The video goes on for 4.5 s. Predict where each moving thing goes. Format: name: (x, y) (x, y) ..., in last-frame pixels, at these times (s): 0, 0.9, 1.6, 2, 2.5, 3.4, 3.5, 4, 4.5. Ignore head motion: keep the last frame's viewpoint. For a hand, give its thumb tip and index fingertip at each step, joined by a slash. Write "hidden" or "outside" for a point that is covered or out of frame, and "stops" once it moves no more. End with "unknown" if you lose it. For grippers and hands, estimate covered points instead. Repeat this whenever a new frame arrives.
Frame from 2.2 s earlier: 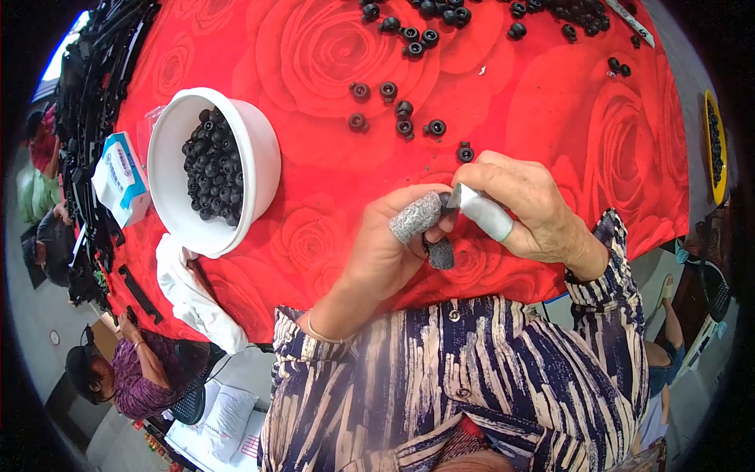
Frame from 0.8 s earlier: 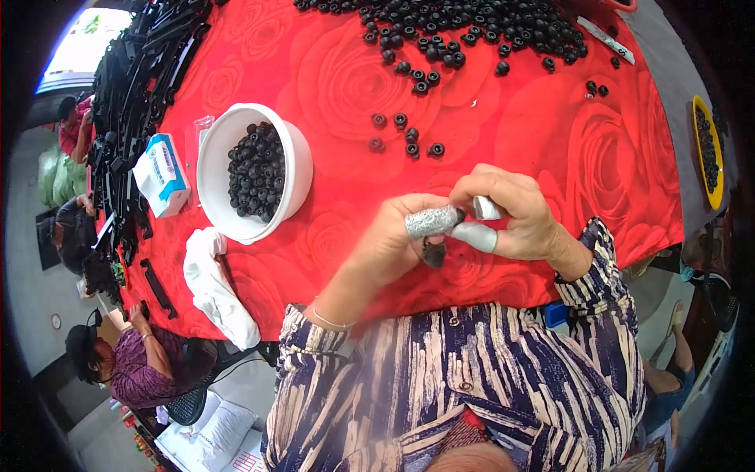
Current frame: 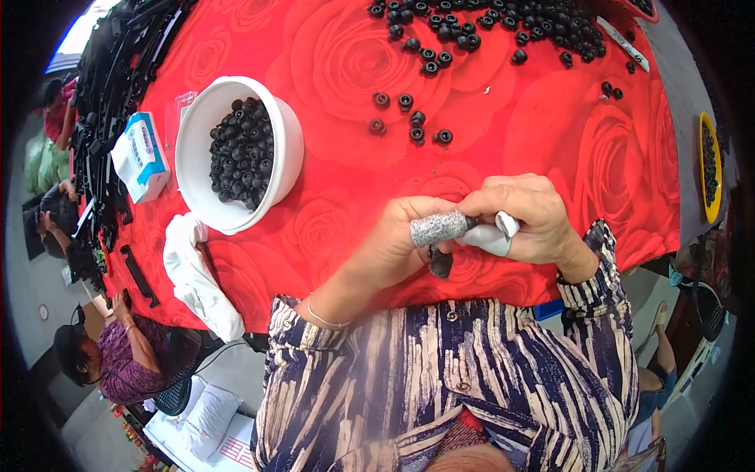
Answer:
small knife with tape-wrapped handle: (506, 224) (503, 265) (469, 191) (467, 193) (465, 198) (489, 249) (498, 242) (468, 190) (467, 191)
black plastic bead: (471, 221) (465, 213) (458, 204) (454, 204) (453, 211) (458, 207) (460, 207) (456, 204) (455, 203)
left hand: (450, 224)/(467, 218) (456, 223)/(467, 204) (442, 214)/(458, 196) (433, 209)/(451, 192) (439, 206)/(455, 196) (445, 211)/(461, 199) (446, 213)/(462, 201) (436, 208)/(452, 190) (435, 205)/(451, 190)
right hand: (468, 239)/(466, 212) (494, 237)/(479, 207) (480, 206)/(466, 178) (477, 211)/(464, 184) (474, 211)/(465, 189) (474, 226)/(470, 199) (475, 224)/(475, 198) (478, 201)/(466, 182) (476, 202)/(466, 183)

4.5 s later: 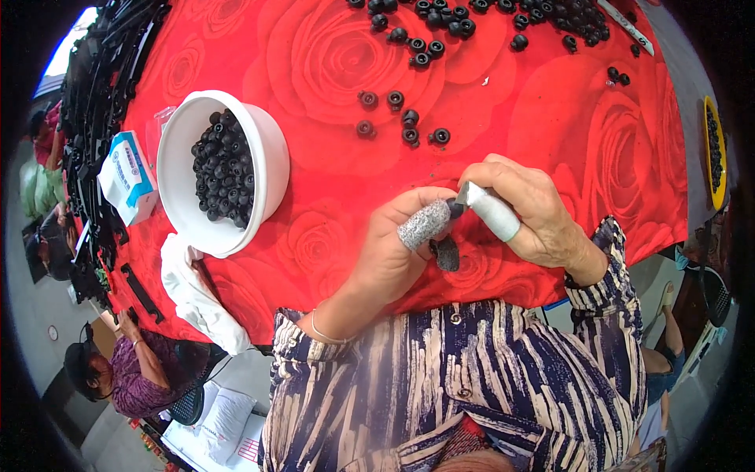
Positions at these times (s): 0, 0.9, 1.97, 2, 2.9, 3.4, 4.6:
small knife with tape-wrapped handle: (468, 194) (466, 199) (512, 222) (509, 230) (502, 271) (512, 283) (469, 201)
black plastic bead: (455, 208) (452, 205) (471, 223) (470, 224) (467, 226) (473, 226) (457, 217)
left hand: (434, 211)/(450, 192) (435, 206)/(450, 193) (455, 232)/(453, 208) (450, 228)/(450, 209) (440, 223)/(460, 212) (445, 229)/(469, 214) (433, 214)/(456, 203)
right hand: (479, 205)/(466, 185) (473, 215)/(466, 187) (471, 241)/(472, 212) (471, 247)/(471, 214) (481, 242)/(474, 213) (500, 247)/(487, 222) (479, 220)/(469, 196)

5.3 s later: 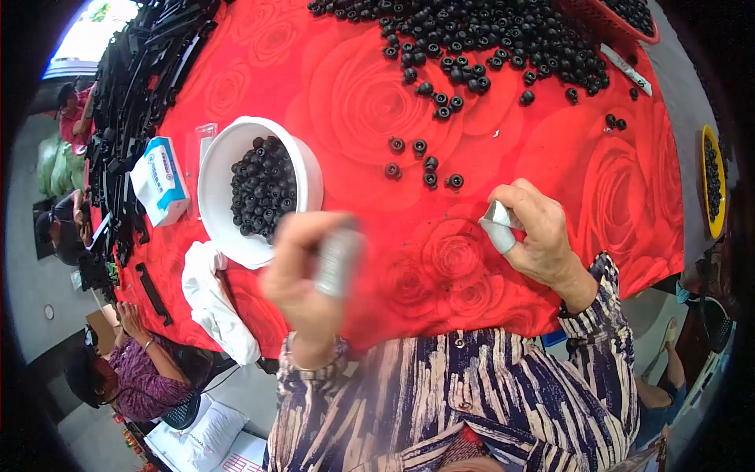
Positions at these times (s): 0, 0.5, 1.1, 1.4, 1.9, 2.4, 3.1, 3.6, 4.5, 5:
small knife with tape-wrapped handle: (497, 214) (496, 209) (495, 204) (496, 218) (494, 262) (498, 281) (477, 231) (475, 234) (487, 252) (491, 279)
black plastic bead: (455, 181) (455, 181) (459, 176) (459, 236) (470, 258) (470, 248) (464, 244) (463, 245) (454, 241) (466, 247)
left hand: (352, 236)/(343, 221) (289, 211)/(270, 191) (449, 189)/(452, 167) (446, 244)/(458, 225) (454, 261)/(472, 245) (457, 259)/(468, 239) (447, 253)/(461, 231) (445, 252)/(461, 232) (441, 241)/(460, 234) (452, 249)/(470, 238)
right hand: (489, 221)/(493, 201) (490, 215)/(494, 197) (489, 211)/(490, 189) (485, 239)/(478, 204) (476, 268)/(470, 244) (478, 261)/(477, 241) (485, 245)/(477, 219) (482, 243)/(477, 225) (480, 273)/(474, 240) (471, 264)/(470, 238)

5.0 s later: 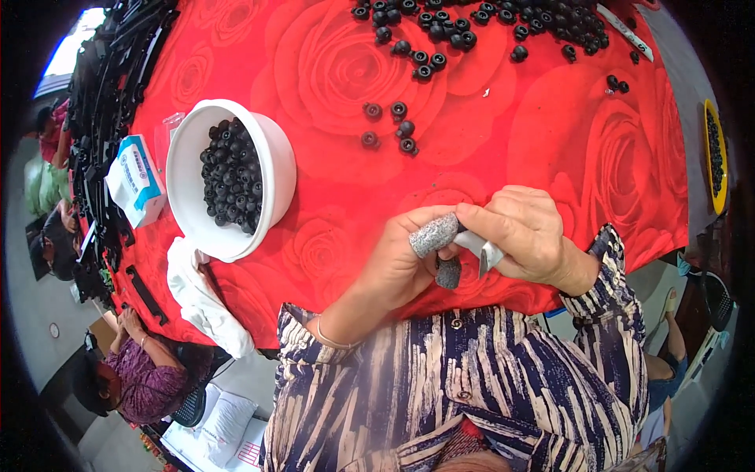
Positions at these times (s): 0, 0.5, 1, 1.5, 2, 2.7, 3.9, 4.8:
small knife with tape-wrapped handle: (488, 256) (493, 260) (485, 235) (497, 187) (496, 217) (513, 249) (468, 203) (493, 215)
black plastic bead: (407, 145) (407, 145) (407, 145) (403, 133) (458, 215) stops
left hand: (444, 223)/(464, 210) (441, 218)/(458, 209) (209, 197)/(191, 189) (414, 134)/(394, 122) (435, 205)/(454, 199) (448, 230)/(461, 206) (440, 227)/(456, 205) (438, 218)/(461, 207)
right hand: (466, 239)/(463, 211) (473, 236)/(474, 219) (466, 227)/(475, 206) (478, 189)/(483, 163) (462, 229)/(458, 199) (471, 236)/(479, 215) (475, 220)/(468, 196) (470, 232)/(470, 194)

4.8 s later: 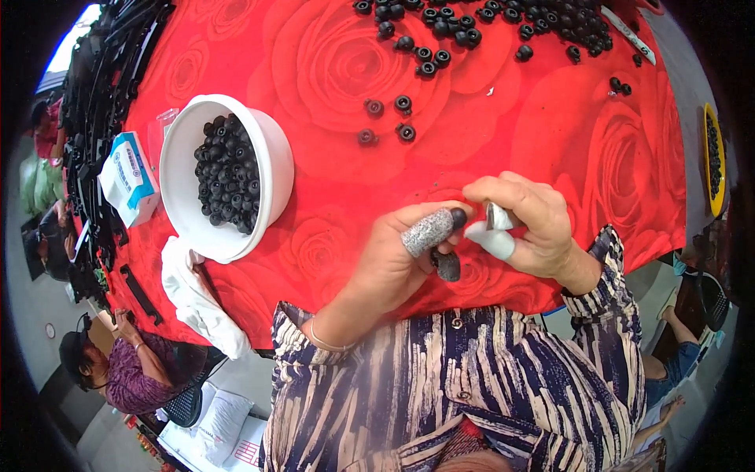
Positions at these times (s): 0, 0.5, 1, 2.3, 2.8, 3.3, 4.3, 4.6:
small knife with tape-wrapped handle: (497, 216) (496, 253) (472, 199) (468, 210) (472, 199) (472, 200) (496, 254) (486, 249)
black plastic bead: (458, 217) (463, 217) (458, 214) (453, 212) (455, 210) (458, 211) (336, 230) hidden
left hand: (441, 217)/(464, 207) (448, 220)/(467, 210) (443, 225)/(456, 202) (442, 225)/(458, 202) (444, 221)/(459, 201) (447, 220)/(461, 202) (330, 228)/(324, 202) (210, 196)/(189, 174)
right hand: (472, 233)/(474, 194) (479, 242)/(476, 218) (478, 219)/(471, 183) (475, 225)/(469, 198) (476, 216)/(473, 187) (478, 220)/(474, 193) (471, 240)/(483, 223) (467, 237)/(478, 219)

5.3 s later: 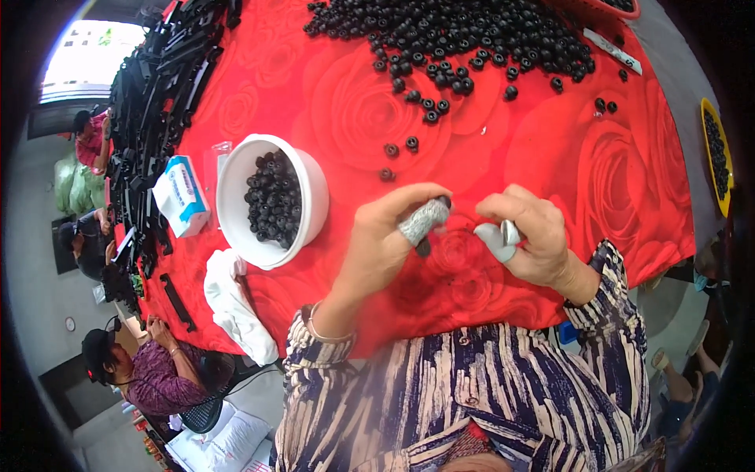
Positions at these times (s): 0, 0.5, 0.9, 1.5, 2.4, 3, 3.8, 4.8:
small knife with tape-wrapped handle: (510, 232) (495, 255) (501, 264) (471, 221) (471, 223) (471, 226) (473, 223) (473, 235)
black plastic bead: (444, 202) (461, 241) (459, 237) (457, 233) (457, 234) (457, 234) (459, 232) (460, 241)
left hand: (437, 214)/(444, 197) (445, 247)/(458, 228) (452, 250)/(461, 226) (450, 248)/(459, 224) (449, 245)/(461, 225) (448, 246)/(460, 227) (452, 244)/(461, 225) (444, 245)/(459, 231)
right hand: (479, 233)/(483, 212) (469, 253)/(462, 228) (474, 253)/(473, 228) (473, 238)/(465, 209) (474, 241)/(464, 212) (473, 241)/(469, 219) (477, 239)/(469, 212) (479, 248)/(473, 228)

